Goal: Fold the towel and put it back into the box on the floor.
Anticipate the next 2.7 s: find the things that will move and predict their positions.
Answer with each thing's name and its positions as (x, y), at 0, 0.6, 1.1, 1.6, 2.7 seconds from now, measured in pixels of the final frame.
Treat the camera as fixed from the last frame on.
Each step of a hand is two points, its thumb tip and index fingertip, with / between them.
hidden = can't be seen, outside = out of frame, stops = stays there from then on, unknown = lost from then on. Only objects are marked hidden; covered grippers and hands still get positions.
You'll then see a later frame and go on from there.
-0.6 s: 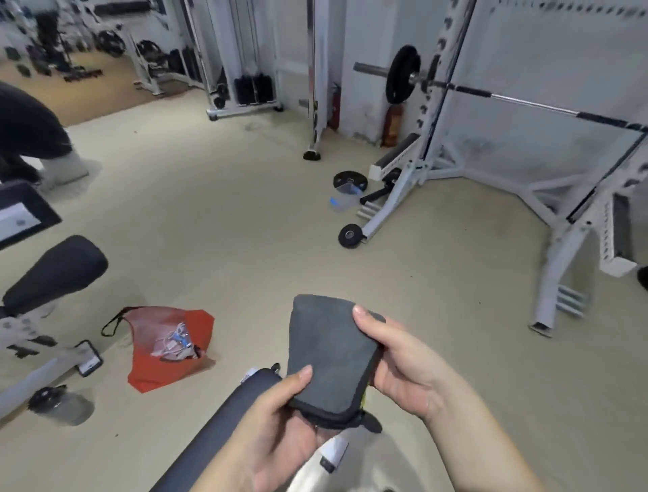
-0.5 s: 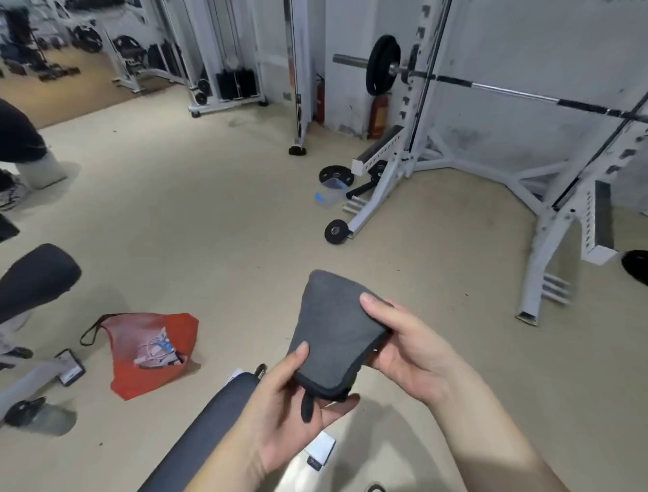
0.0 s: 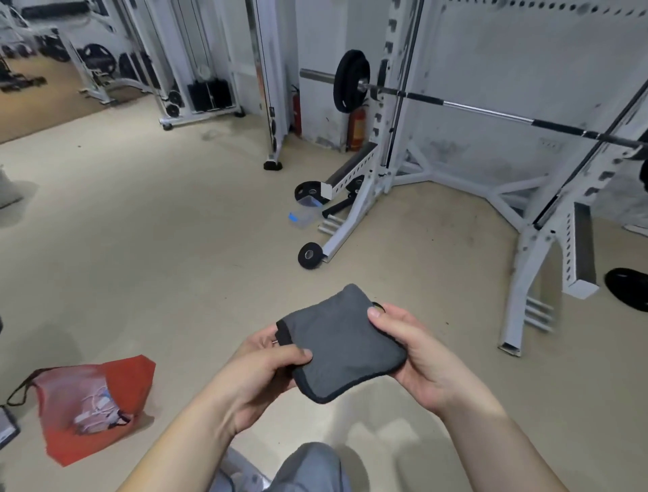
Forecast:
folded dark gray towel: (339, 343) (281, 186) (249, 135) (246, 108) (288, 166)
left hand: (309, 360)/(318, 329) (263, 186)/(267, 184) (238, 130)/(239, 129) (236, 102)/(238, 102) (284, 161)/(286, 161)
right hand: (365, 313)/(360, 314) (295, 178)/(293, 179) (260, 131)/(258, 132) (257, 107)/(257, 109) (296, 170)/(295, 171)

